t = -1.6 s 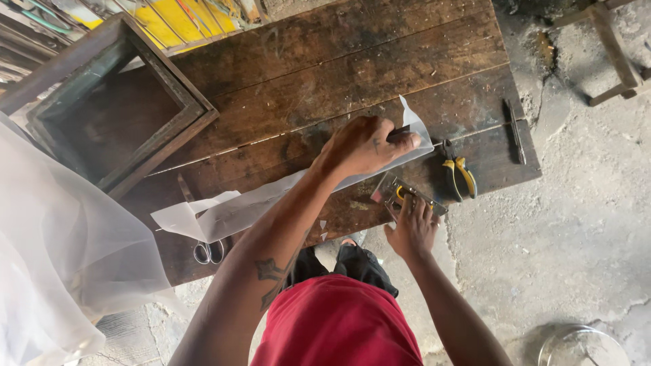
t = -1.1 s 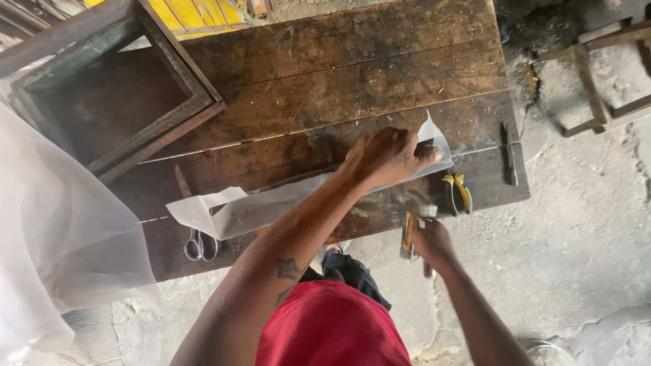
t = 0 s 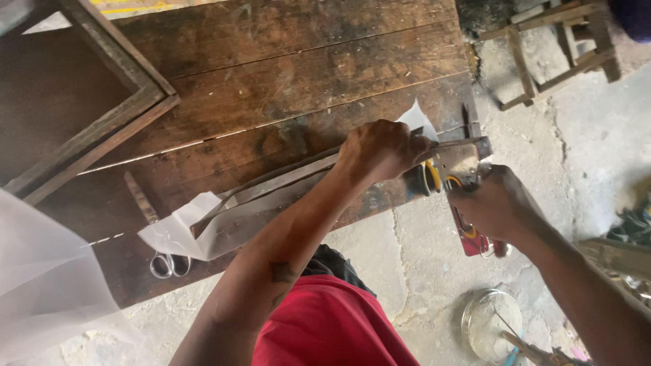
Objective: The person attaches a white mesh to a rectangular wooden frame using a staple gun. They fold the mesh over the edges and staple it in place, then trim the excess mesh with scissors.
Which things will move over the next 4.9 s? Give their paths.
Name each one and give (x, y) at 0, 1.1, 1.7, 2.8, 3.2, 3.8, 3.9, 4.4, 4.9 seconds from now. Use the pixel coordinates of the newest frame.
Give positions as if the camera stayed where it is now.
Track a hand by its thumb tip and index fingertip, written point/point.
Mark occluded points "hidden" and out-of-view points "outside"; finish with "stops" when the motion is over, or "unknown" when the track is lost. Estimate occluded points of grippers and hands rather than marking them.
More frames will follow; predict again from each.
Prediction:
wooden frame covered with white mesh: (290, 190) (289, 191) (396, 152) (289, 168) (306, 169) (304, 157) (297, 154) (300, 156) (302, 158)
staple gun: (466, 193) (489, 193) (395, 246) (370, 203) stops
left hand: (428, 139)/(396, 164) (430, 140)/(399, 157) (320, 239)/(316, 168) (181, 271)/(170, 207) (223, 251)/(214, 209) (292, 304)/(308, 270) (293, 287)/(314, 270) (279, 276)/(290, 270) (292, 289)/(288, 289)
right hand: (453, 193)/(467, 207) (481, 196)/(470, 201) (385, 234)/(389, 241) (391, 200)/(403, 113) (406, 172)/(390, 108) (350, 144)/(308, 139) (340, 145)/(299, 141) (343, 137)/(304, 140) (345, 140)/(304, 140)

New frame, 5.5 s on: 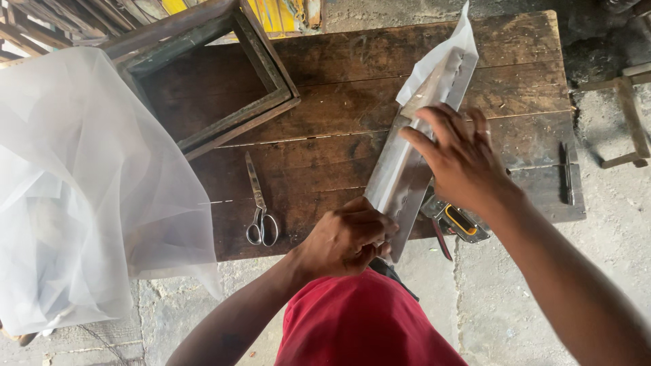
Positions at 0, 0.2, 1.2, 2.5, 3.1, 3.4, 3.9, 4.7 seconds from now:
wooden frame covered with white mesh: (415, 155) (415, 146) (419, 144) (422, 140) (421, 145) (418, 148) (419, 142) (413, 151)
staple gun: (456, 221) (456, 221) (456, 221) (456, 221) (456, 221) (449, 215) (456, 214) (435, 289)
left hand: (384, 244)/(387, 236) (385, 247)/(381, 244) (377, 254)/(376, 252) (380, 236)/(370, 234) (383, 236)/(370, 238) (381, 235)/(367, 238) (383, 236)/(372, 236) (388, 245)/(385, 244)
right hand: (443, 163)/(411, 135) (414, 223)/(426, 174) (389, 262)/(394, 251) (393, 257)/(400, 249) (407, 254)/(420, 242) (431, 246)/(456, 217) (428, 218)/(441, 206) (434, 309)/(452, 303)

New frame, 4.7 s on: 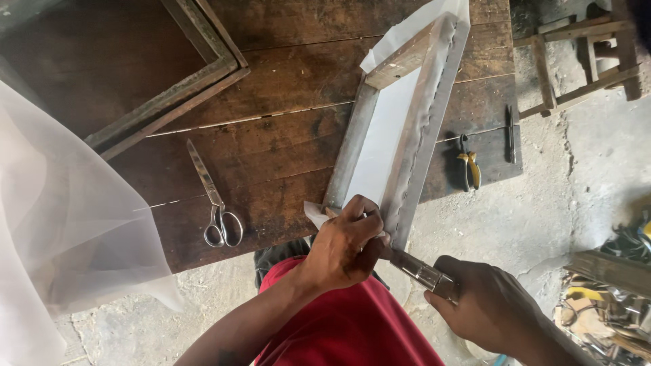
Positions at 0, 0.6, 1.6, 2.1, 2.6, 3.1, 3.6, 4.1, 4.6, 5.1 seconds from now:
wooden frame covered with white mesh: (399, 132) (397, 133) (393, 122) (403, 108) (359, 132) (427, 76) (416, 90) (343, 114) (322, 175) (310, 145)
staple gun: (427, 276) (428, 275) (428, 269) (410, 217) (426, 192) (422, 182) (417, 182) (433, 188) stops
left hand: (379, 239)/(376, 239) (381, 242)/(381, 242) (386, 241)/(378, 240) (402, 207)/(372, 138) (399, 96)/(376, 23) (467, 126)/(414, 51) (476, 101)/(420, 32) outside (179, 100)/(221, 93) (148, 128)/(173, 70)
right hand: (427, 296)/(443, 286) (441, 292)/(451, 282) (442, 291)/(451, 274) (404, 230)/(414, 226) (390, 202)/(418, 181) (385, 193)/(407, 168) (392, 195)/(408, 169) (401, 200)/(394, 191) (467, 200)/(430, 181) (451, 207)/(429, 192)

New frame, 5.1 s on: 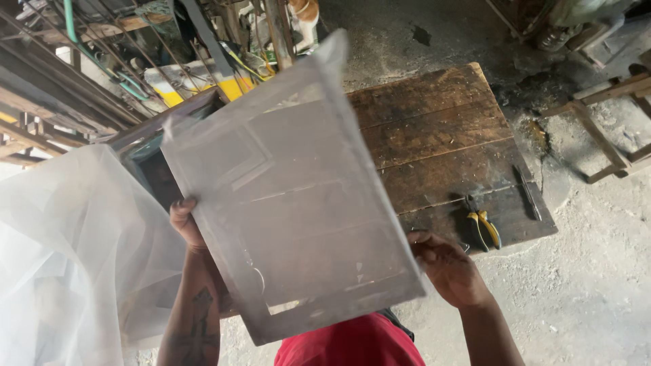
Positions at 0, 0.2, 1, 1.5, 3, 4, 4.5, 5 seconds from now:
wooden frame covered with white mesh: (295, 208) (313, 198) (370, 203) (331, 188) (340, 182) (342, 184) (342, 186) (341, 180)
left hand: (193, 202)/(214, 171) (196, 215)/(222, 169) (289, 249)/(321, 193) (350, 236)/(361, 231) (351, 270)/(400, 231) (373, 283)/(368, 267) (356, 296)/(384, 280) (365, 291)/(383, 273)
right hand: (430, 258)/(411, 246) (411, 258)/(395, 248) (510, 237)/(509, 219) (405, 296)/(422, 256) (387, 280)/(390, 272) (380, 265)/(382, 259) (379, 264)/(383, 259) (378, 259)/(383, 255)

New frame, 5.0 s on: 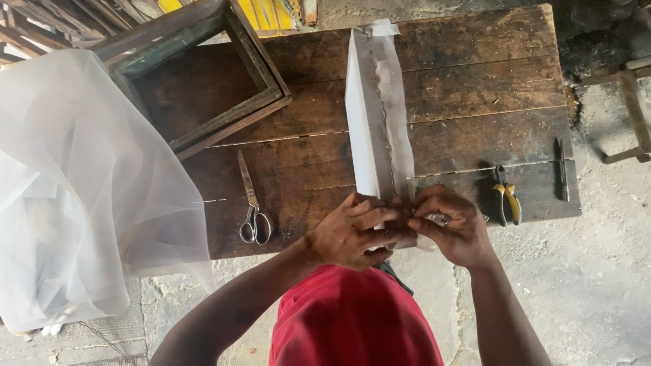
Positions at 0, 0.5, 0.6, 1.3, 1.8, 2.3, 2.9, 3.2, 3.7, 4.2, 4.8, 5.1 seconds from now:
staple gun: (437, 219) (437, 219) (437, 219) (459, 212) (519, 271) (454, 258) (461, 260) (490, 265) (477, 261) (503, 263) (456, 226) (458, 225)
left hand: (388, 254)/(416, 241) (391, 252)/(418, 235) (393, 251)/(419, 235) (395, 259)/(419, 243) (399, 260)/(425, 242) (407, 261)/(436, 236) (414, 263)/(440, 238) (414, 265)/(442, 240) (415, 266)/(442, 239) (398, 269)/(425, 233) (384, 229)/(415, 204) (386, 222)/(415, 201)
right hand: (410, 223)/(417, 220) (449, 228)/(454, 212) (431, 243)/(449, 218) (423, 222)/(437, 199) (540, 283)/(519, 254) (487, 263)/(476, 246) (483, 264)/(479, 246) (523, 273)/(512, 254) (518, 272)/(498, 249) (519, 286)/(517, 258) (436, 229)/(442, 205) (414, 232)/(438, 195)

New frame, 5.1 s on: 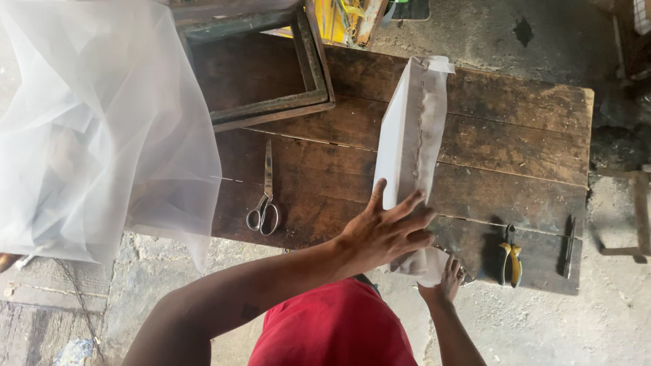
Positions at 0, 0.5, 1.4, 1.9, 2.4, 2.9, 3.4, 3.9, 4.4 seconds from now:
wooden frame covered with white mesh: (410, 158) (435, 209) (342, 146) (426, 185) (417, 185) (404, 181) (413, 180) (411, 181) (431, 188)
staple gun: (458, 272) (443, 264) stops
left hand: (393, 248)/(428, 236) (359, 206)/(370, 136) (266, 204)/(271, 156) (298, 244)/(300, 216) (367, 295)/(403, 273) (371, 280)/(381, 270) (350, 271)/(362, 275) (355, 284)/(361, 272) (373, 260)/(404, 260)
right hand: (412, 267)/(445, 237) (482, 280)/(480, 259) (442, 197)/(456, 108) (500, 171)/(461, 131) (455, 170)/(416, 164) (438, 162)/(406, 150) (414, 269)/(425, 246) (365, 302)/(368, 290) (386, 311)/(415, 300)

